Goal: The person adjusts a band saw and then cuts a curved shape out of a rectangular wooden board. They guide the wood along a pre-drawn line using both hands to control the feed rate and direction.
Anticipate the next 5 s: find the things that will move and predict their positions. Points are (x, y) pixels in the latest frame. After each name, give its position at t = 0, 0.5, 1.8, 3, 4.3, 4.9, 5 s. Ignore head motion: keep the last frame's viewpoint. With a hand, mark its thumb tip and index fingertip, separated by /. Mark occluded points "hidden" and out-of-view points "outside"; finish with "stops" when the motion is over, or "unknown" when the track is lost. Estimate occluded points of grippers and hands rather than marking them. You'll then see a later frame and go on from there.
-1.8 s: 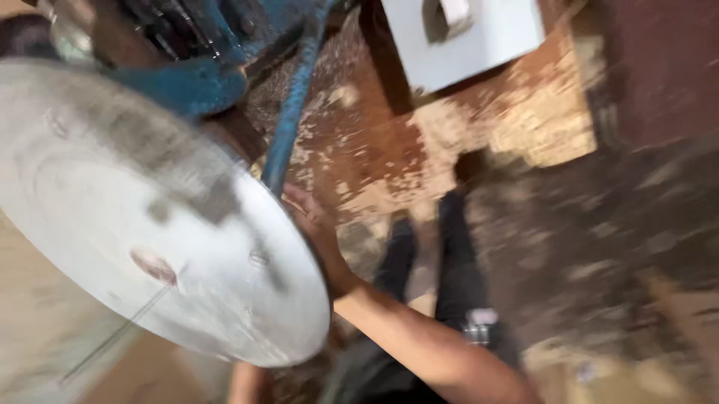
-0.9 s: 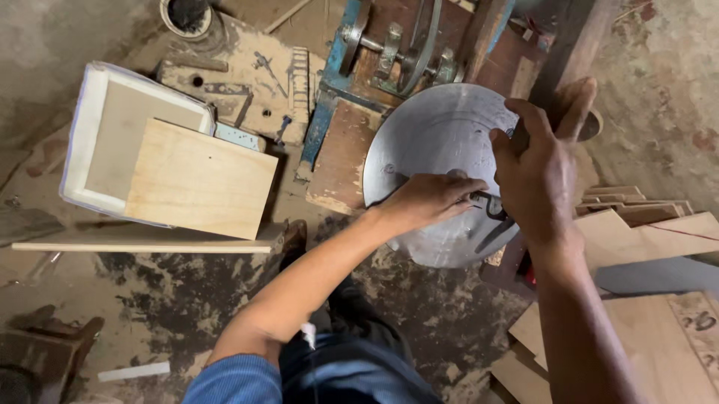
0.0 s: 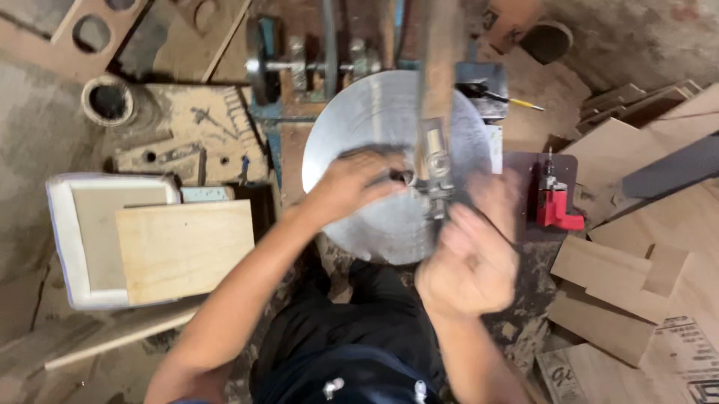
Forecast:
rectangular plywood board: (185, 251) (185, 251) (185, 251) (185, 251) (185, 251) (330, 169) (194, 256)
pliers with yellow handle: (502, 99) hidden (436, 327) (399, 235) hidden (549, 143) (526, 106)
black clamp key: (483, 222) (505, 102) hidden hidden hidden hidden hidden
dark green flywheel: (261, 62) (238, 87) (270, 83) stops
left hand: (405, 190)/(406, 162) (243, 49)/(220, 49) (416, 282)/(414, 287) (400, 208)/(410, 199) (359, 217)/(366, 219) (289, 280)/(292, 272) (274, 287)/(270, 275)
right hand: (462, 220)/(470, 201) (501, 88)/(494, 86) (428, 312)/(409, 297) (382, 248)/(364, 266) (384, 243)/(377, 237) (525, 145)/(522, 144) (516, 109)/(514, 103)

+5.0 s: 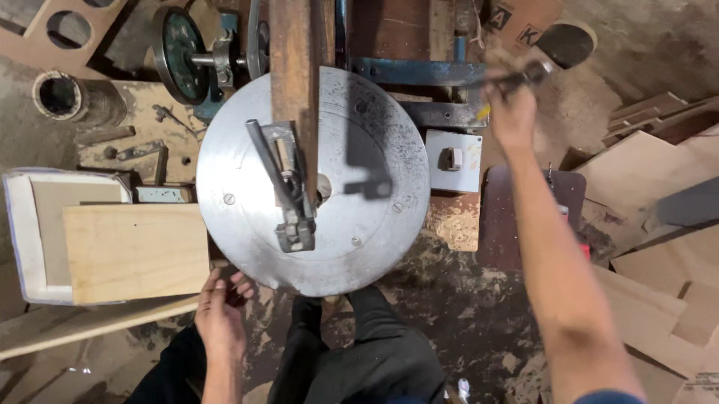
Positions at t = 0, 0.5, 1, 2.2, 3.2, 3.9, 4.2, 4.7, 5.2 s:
rectangular plywood board: (137, 252) (137, 252) (137, 252) hidden (108, 313) (258, 196) (277, 193) (275, 191) (269, 198)
pliers with yellow handle: (508, 83) (481, 80) hidden hidden hidden (459, 145) stops
wooden saw arm with metal clamp: (292, 118) (292, 118) (272, 101) hidden hidden (313, 143) stops
left hand: (222, 283)/(222, 270) (244, 265)/(219, 242) (360, 201)/(357, 184) (185, 214)/(151, 216) (12, 259)/outside (173, 213)/(179, 218) (189, 206)/(195, 215) (185, 203)/(190, 210) (184, 204)/(184, 216)
right hand: (491, 87)/(490, 81) (483, 95)/(486, 87) (288, 127)/(291, 125) (370, 247)/(377, 226) (237, 298)/(236, 251) (364, 217)/(307, 204) (342, 212)/(310, 205) (318, 222)/(290, 214) (321, 213)/(290, 208)

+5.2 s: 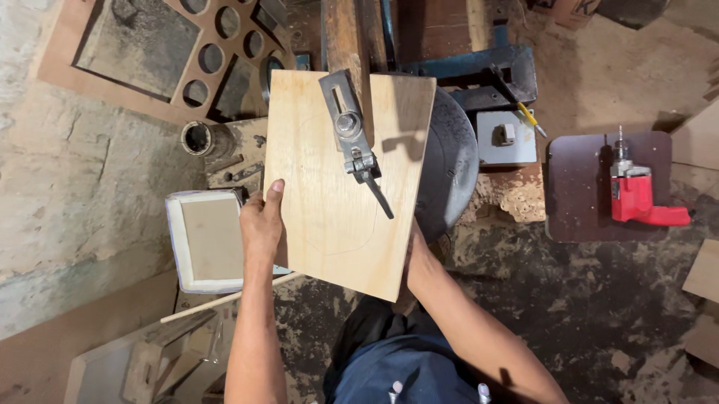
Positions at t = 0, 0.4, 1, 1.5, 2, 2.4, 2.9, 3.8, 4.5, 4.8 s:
rectangular plywood board: (345, 180) (350, 180) (356, 182) (348, 177) (351, 179) (349, 178) (347, 178) (359, 172) stops
black clamp key: (381, 198) (381, 198) (381, 198) (381, 198) (381, 198) (381, 198) (381, 198) (381, 198) (381, 198) (342, 226)
thin saw blade: hidden hidden hidden hidden hidden hidden hidden (378, 187) (386, 171) (372, 173)
wooden saw arm with metal clamp: (347, 70) (347, 70) (347, 70) (347, 70) (347, 70) (347, 70) (347, 70) (343, 93) (367, 82) (325, 117)
left hand: (280, 182)/(281, 196) (283, 179)/(283, 194) (286, 180)/(288, 192) (284, 178)/(285, 193) (285, 181)/(286, 191) (283, 180)/(283, 192) (283, 179)/(283, 194) (414, 184)/(395, 131) (424, 170)/(420, 161) (423, 182)/(421, 170)
right hand: (388, 187)/(362, 185) (391, 189)/(363, 184) (384, 196)/(357, 189) (387, 186)/(358, 184) (388, 189)/(359, 185) (388, 193)/(362, 192) (384, 194)/(361, 194) (356, 103)/(340, 60) (381, 97)/(376, 75) (390, 175)/(400, 143)

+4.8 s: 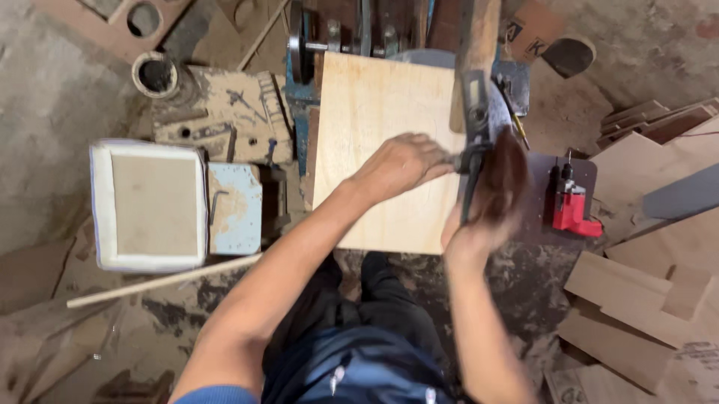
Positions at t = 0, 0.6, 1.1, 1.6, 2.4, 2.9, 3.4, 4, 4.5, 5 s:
rectangular plywood board: (388, 154) (359, 155) (369, 144) (367, 147) (367, 147) (368, 145) (372, 147) (368, 143) (372, 145) (374, 149)
left hand: (449, 172)/(442, 160) (319, 175)/(304, 167) (322, 164)/(311, 156) (316, 179)/(315, 167) (314, 181)/(317, 169) (315, 181)/(314, 168) (316, 183)/(316, 168) (315, 179)/(313, 166) (313, 188)/(316, 178) (314, 185)/(315, 172)
right hand: (494, 156)/(504, 127) (497, 114)/(521, 86) (522, 157)/(524, 145) (437, 203)/(447, 172) stops

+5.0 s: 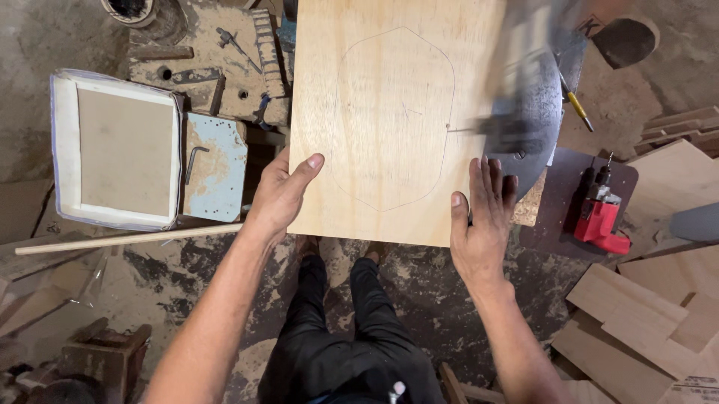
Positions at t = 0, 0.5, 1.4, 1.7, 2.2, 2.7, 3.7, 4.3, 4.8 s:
rectangular plywood board: (391, 121) (388, 118) (387, 113) (392, 112) (392, 110) (388, 108) (395, 108) (395, 107) (400, 105)
left hand: (318, 156)/(320, 141) (320, 148)/(321, 129) (320, 148)/(320, 131) (321, 146)/(322, 130) (320, 146)/(318, 127) (322, 143)/(322, 128) (325, 137)/(324, 125) stops
right hand: (456, 194)/(477, 161) (456, 194)/(479, 162) (457, 189)/(479, 156) (458, 188)/(481, 155) (458, 187)/(479, 155) (459, 184)/(482, 152) (462, 183)/(486, 152) (463, 182)/(485, 149) (465, 177)/(487, 148)

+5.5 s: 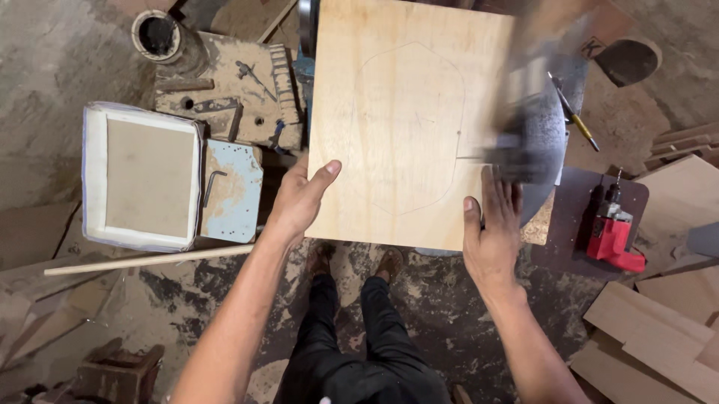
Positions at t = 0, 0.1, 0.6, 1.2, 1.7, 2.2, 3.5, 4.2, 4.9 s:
rectangular plywood board: (407, 127) (401, 125) (411, 124) (407, 122) (411, 120) (411, 116) (392, 121) (382, 127) (371, 132)
left hand: (337, 162)/(337, 149) (337, 163)/(337, 150) (340, 154)/(342, 145) (343, 154)/(343, 145) (344, 154)/(344, 143) (344, 154)/(343, 145) (380, 164)/(389, 129) (396, 184)/(404, 149) (396, 185)/(401, 150)
right hand: (469, 199)/(487, 169) (471, 196)/(487, 167) (472, 192)/(493, 164) (477, 192)/(482, 179) (480, 188)/(494, 166) (483, 186)/(499, 165) (481, 172)/(491, 145) (476, 169)/(488, 151) (481, 162)/(484, 145)

